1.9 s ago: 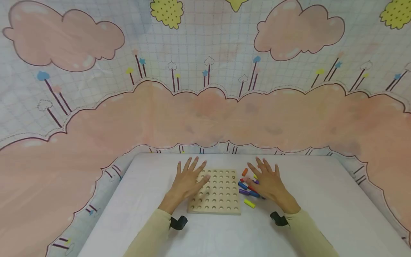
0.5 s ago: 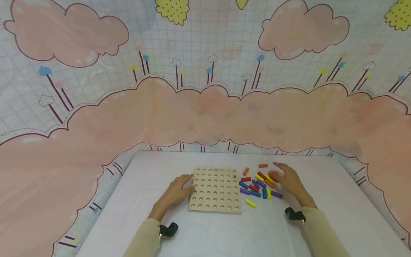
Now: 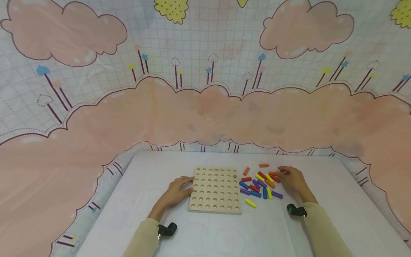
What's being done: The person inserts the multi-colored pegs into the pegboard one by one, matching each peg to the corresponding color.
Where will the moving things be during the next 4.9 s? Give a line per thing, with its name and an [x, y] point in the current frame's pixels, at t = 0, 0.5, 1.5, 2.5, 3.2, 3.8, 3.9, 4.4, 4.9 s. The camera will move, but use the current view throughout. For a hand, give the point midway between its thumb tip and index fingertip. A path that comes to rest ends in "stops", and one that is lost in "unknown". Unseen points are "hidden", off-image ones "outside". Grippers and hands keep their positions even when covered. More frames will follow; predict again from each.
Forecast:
orange peg: [273, 173] [273, 172] [266, 165] [230, 166] [218, 166] [217, 168] stops
right hand: [273, 172] [273, 174] [262, 165] [225, 164] [213, 165] [213, 166] [214, 165] [225, 159] [243, 159]

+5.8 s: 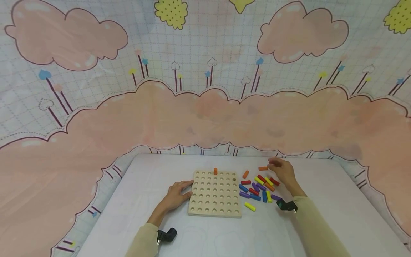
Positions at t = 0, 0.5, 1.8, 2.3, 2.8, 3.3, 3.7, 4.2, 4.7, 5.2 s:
orange peg: [263, 168] [263, 169] [267, 171] [257, 168] [246, 169] [232, 173] [226, 172] [222, 172] stops
right hand: [264, 163] [262, 167] [264, 169] [255, 165] [243, 167] [229, 171] [221, 171] [218, 170] stops

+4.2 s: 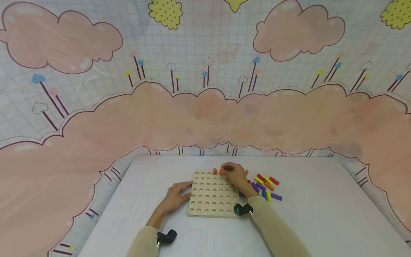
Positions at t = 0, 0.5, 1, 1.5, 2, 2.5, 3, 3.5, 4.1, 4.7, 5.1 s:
orange peg: [270, 186] [270, 186] [270, 186] [270, 186] [270, 186] [270, 186] [270, 186] [269, 185] [268, 184] [263, 177] [256, 172]
right hand: [217, 169] [217, 169] [217, 170] [230, 166] [243, 171] [255, 177] [263, 183] [266, 186] [265, 186] [259, 177] [251, 173]

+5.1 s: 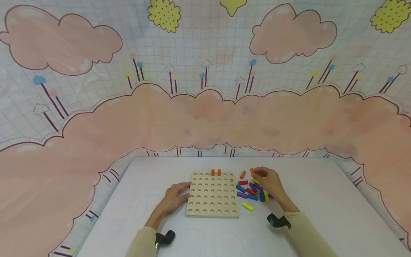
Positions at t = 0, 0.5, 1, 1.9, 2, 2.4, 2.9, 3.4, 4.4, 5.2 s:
orange peg: [253, 172] [242, 171] [232, 171] [225, 171] stops
right hand: [248, 173] [238, 171] [227, 171] [221, 172] [221, 172] [227, 168] [240, 165] [242, 170] [239, 172] [239, 174]

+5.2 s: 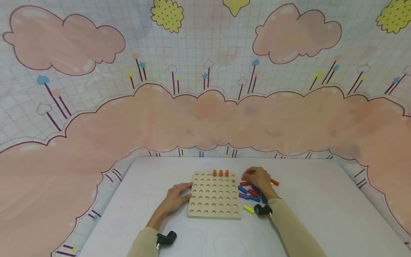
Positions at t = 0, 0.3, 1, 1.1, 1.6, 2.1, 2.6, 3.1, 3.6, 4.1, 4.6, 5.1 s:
orange peg: [244, 176] [244, 175] [249, 172] [249, 172] [242, 172] [235, 170] [234, 170] stops
right hand: [241, 174] [240, 174] [244, 170] [244, 169] [237, 172] [231, 169] [229, 170] [230, 171] [235, 167] [252, 166] [272, 172] [276, 179]

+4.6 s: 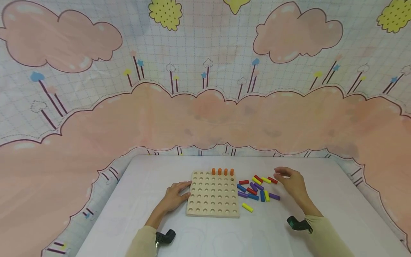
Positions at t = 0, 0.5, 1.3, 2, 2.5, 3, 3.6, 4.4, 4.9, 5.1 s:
red peg: [272, 180] [272, 180] [272, 180] [274, 176] [265, 172] [253, 171] [240, 172] [226, 172] [219, 172] [216, 172]
right hand: [270, 172] [274, 178] [271, 183] [272, 176] [263, 170] [250, 168] [237, 169] [222, 169] [214, 170] [211, 170]

